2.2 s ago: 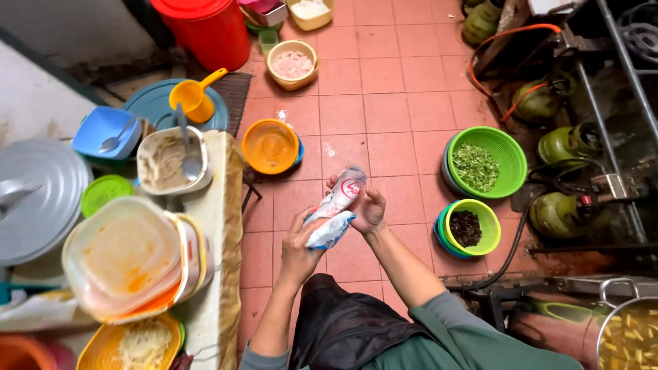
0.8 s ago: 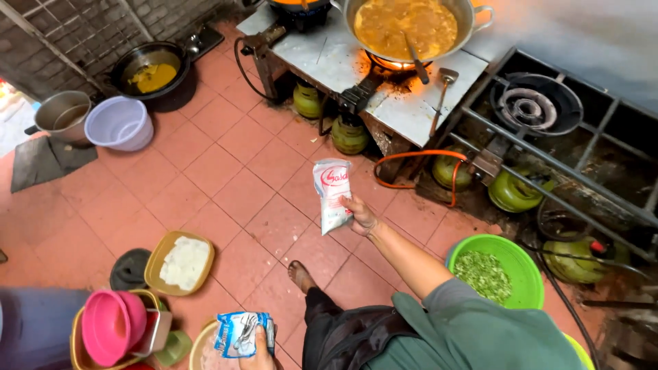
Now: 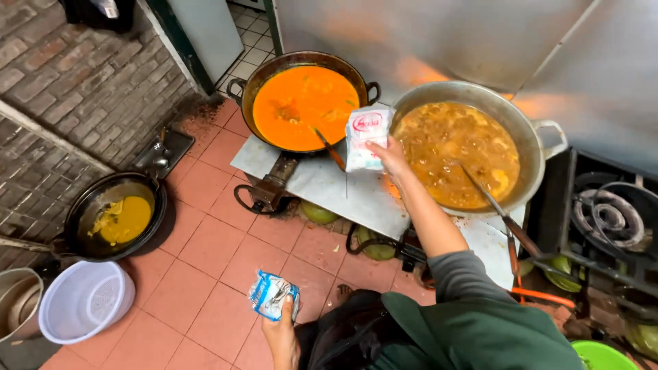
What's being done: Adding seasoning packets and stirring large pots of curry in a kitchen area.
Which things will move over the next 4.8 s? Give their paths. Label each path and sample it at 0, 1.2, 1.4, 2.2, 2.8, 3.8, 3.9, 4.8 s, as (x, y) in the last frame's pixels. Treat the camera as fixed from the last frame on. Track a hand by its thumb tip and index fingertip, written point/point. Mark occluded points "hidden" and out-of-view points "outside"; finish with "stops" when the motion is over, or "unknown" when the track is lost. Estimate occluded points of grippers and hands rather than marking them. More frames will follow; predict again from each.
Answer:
white and red Sasa seasoning packet: (366, 139) (317, 86) (317, 83) (326, 97) (344, 117) (356, 131) (354, 132) (349, 126)
blue and white salt packet: (273, 296) (212, 143) (224, 148) (220, 128) (291, 88) (311, 103) stops
left hand: (288, 299)/(283, 292) (219, 149)/(221, 147) (230, 153)/(233, 151) (224, 132)/(229, 131) (283, 87)/(295, 90) (309, 101)/(317, 102) (309, 102)/(317, 102) (305, 97)/(319, 96)
right hand: (368, 144)/(370, 136) (315, 88)/(325, 86) (314, 88)/(325, 89) (322, 100)/(329, 101) (341, 118)/(346, 116) (356, 132)/(359, 131) (353, 133)/(357, 133) (348, 127)/(353, 128)

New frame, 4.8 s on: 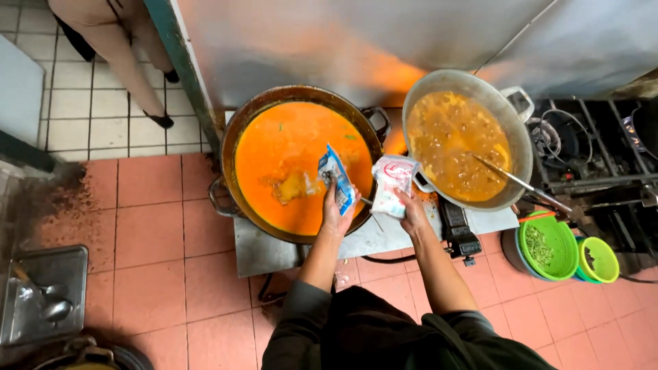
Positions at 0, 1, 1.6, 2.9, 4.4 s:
white and red Sasa seasoning packet: (392, 185) (389, 194) (340, 215) (255, 249) (229, 279)
blue and white salt packet: (337, 179) (336, 194) (312, 206) hidden hidden
metal spatula with brown wooden handle: (365, 200) (365, 200) (365, 200) (364, 205) (348, 213)
left hand: (332, 178)/(342, 167) (336, 194)/(342, 193) (317, 216)/(317, 211) (247, 258)/(245, 257) (216, 289)/(218, 290)
right hand: (396, 190)/(393, 184) (392, 201)/(389, 195) (345, 222)/(341, 209) (389, 218)/(391, 213) (369, 236)/(371, 232)

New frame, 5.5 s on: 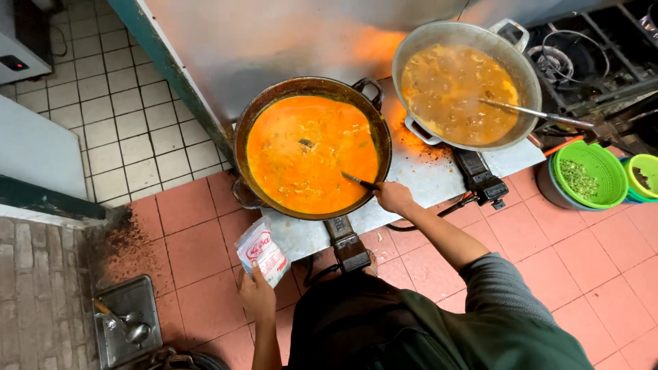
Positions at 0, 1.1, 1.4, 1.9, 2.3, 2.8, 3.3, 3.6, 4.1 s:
white and red Sasa seasoning packet: (262, 253) (288, 260) (290, 268) (289, 270) (286, 268) (284, 276) (296, 274) (307, 273) (331, 272)
metal spatula with brown wooden handle: (359, 182) (396, 139) (382, 173) (342, 172) (355, 115) (362, 153) (351, 170) (363, 146) (379, 129)
left hand: (254, 263)/(258, 266) (283, 271)/(287, 271) (286, 279)/(288, 280) (285, 283)/(287, 284) (283, 281)/(286, 284) (282, 290)/(282, 288) (294, 286)/(296, 286) (305, 286)/(306, 288) (328, 284)/(327, 284)
right hand: (376, 192)/(379, 189) (429, 143)/(431, 143) (405, 178)/(408, 177) (369, 181)/(369, 180) (402, 136)/(396, 121) (380, 164)/(381, 159) (374, 178)/(372, 174) (394, 159)/(393, 150) (418, 145)/(415, 137)

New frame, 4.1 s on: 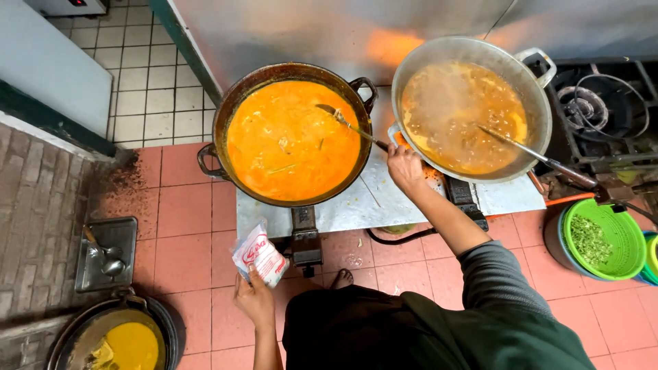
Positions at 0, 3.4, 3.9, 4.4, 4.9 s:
white and red Sasa seasoning packet: (260, 255) hidden hidden (410, 237) (398, 252)
metal spatula with brown wooden handle: (357, 129) (323, 186) stops
long steel spatula with dark handle: (537, 155) (586, 76) (539, 65) (515, 80) (580, 84)
right hand: (395, 156)/(395, 147) (602, 86)/(607, 86) (555, 70)/(564, 66) (536, 89)/(540, 79) (618, 103)/(618, 92)

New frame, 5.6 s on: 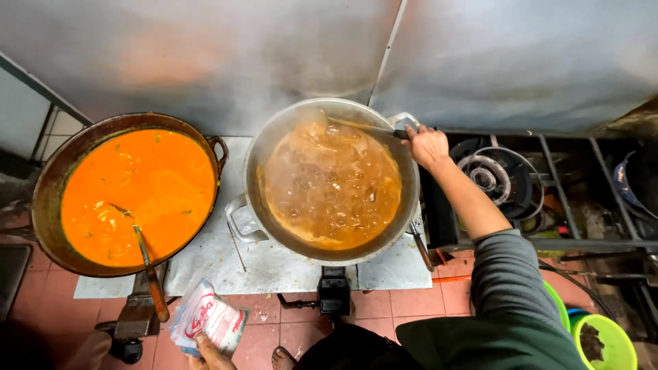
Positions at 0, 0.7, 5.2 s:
white and red Sasa seasoning packet: (209, 320) (222, 288) hidden
long steel spatula with dark handle: (366, 126) (402, 136) (397, 213)
left hand: (195, 335)/(191, 323) (210, 301)/(213, 289) unknown
right hand: (403, 142)/(410, 130) (440, 138)/(441, 134) (420, 226)/(424, 225)

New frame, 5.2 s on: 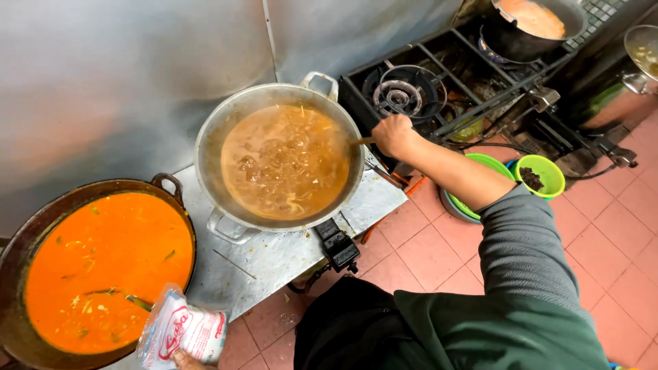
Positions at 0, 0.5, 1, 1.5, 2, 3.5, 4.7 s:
white and red Sasa seasoning packet: hidden hidden (189, 348) (192, 343) (195, 338) (202, 330) (200, 333)
long steel spatula with dark handle: (363, 141) (334, 167) (305, 157) (310, 147) (360, 160) (341, 116) (327, 182)
right hand: (385, 139)/(387, 137) (357, 174)/(365, 168) (326, 172)/(334, 171) (370, 156)/(355, 142) (385, 147)/(392, 141) (391, 135)/(380, 120) (352, 195)/(352, 189)

